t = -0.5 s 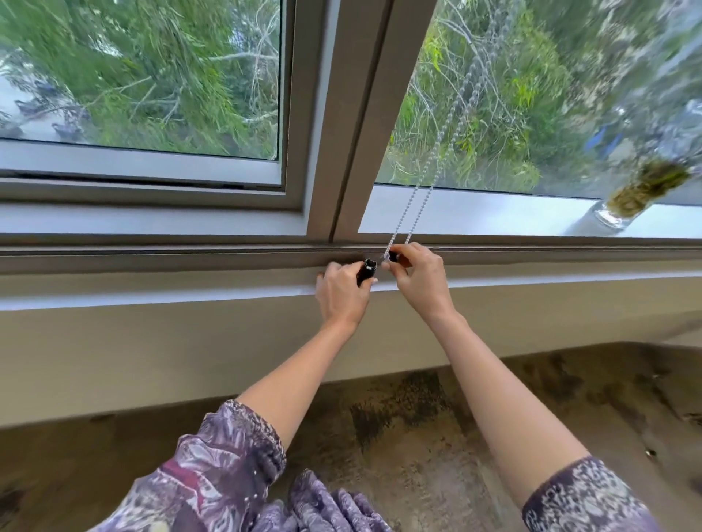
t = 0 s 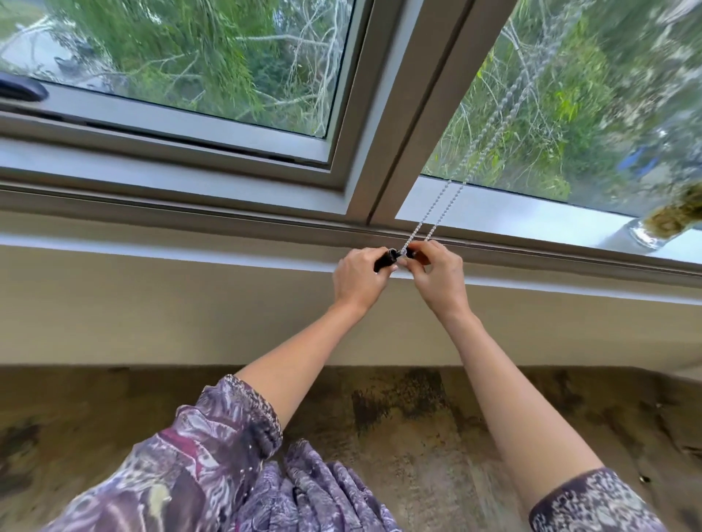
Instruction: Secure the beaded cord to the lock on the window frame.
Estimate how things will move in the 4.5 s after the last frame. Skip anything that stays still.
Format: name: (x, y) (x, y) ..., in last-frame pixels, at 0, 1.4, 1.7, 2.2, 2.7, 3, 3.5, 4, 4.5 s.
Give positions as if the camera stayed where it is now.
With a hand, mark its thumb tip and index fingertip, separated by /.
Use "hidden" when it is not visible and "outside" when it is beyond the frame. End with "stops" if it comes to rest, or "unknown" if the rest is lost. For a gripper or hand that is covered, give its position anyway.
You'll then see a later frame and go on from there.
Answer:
white beaded cord loop: (479, 154) (456, 143) (454, 142) (452, 139) (457, 141) (455, 137) (450, 140) (463, 148) (460, 150)
black cord lock body: (385, 260) (351, 268) (349, 269) (351, 271) (350, 276) (354, 275) (356, 278) (356, 284) (360, 280)
black and silver cord lock cap: (408, 253) (369, 260) (368, 257) (368, 259) (371, 264) (375, 265) (376, 270) (373, 276) (375, 268)
left hand: (395, 263)/(388, 256) (362, 272)/(357, 258) (359, 270)/(353, 264) (361, 273)/(360, 260) (363, 281)/(363, 267) (363, 280)/(364, 264) (363, 285)/(368, 267) (361, 293)/(371, 280) (366, 281)/(363, 272)
right hand: (403, 260)/(407, 250) (361, 265)/(368, 258) (360, 262)/(368, 257) (368, 265)/(369, 266) (364, 269)/(370, 262) (372, 272)/(374, 260) (377, 277)/(379, 270) (377, 285)/(380, 279) (372, 275)/(385, 281)

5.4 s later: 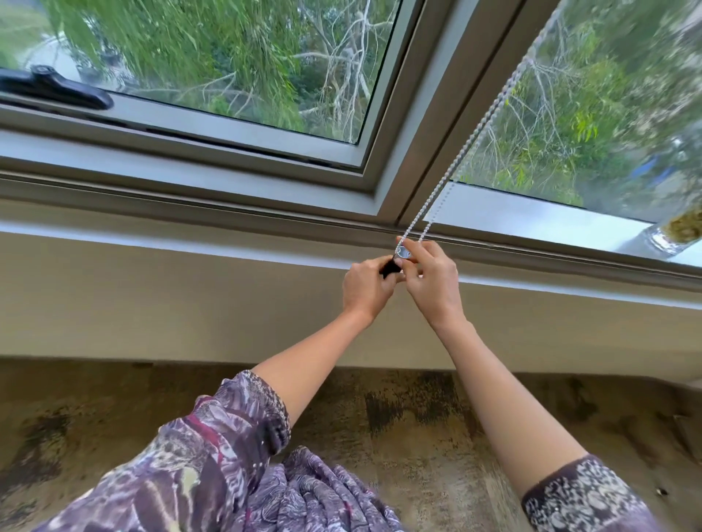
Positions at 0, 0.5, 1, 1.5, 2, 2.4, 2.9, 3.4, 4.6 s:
white beaded cord loop: (474, 143) (475, 131) (461, 131) (453, 129) (471, 138) (472, 136) (473, 135) (485, 127) (481, 111)
black cord lock body: (389, 268) (387, 265) (383, 266) (389, 262) (389, 271) (386, 273) (385, 276) (384, 273) (382, 282)
black and silver cord lock cap: (403, 252) (403, 252) (396, 250) (404, 248) (406, 259) (403, 258) (402, 257) (402, 258) (393, 264)
left hand: (402, 270)/(399, 261) (399, 270)/(400, 259) (393, 266)/(394, 265) (398, 265)/(400, 256) (402, 276)/(403, 266) (394, 275)/(396, 269) (390, 269)/(389, 278) (395, 275)/(395, 274) (373, 288)/(371, 275)
right hand: (405, 260)/(406, 245) (398, 261)/(401, 251) (392, 259)/(391, 250) (403, 257)/(404, 239) (407, 270)/(405, 263) (395, 265)/(400, 262) (393, 261)/(392, 265) (392, 264)/(394, 258) (373, 285)/(387, 278)

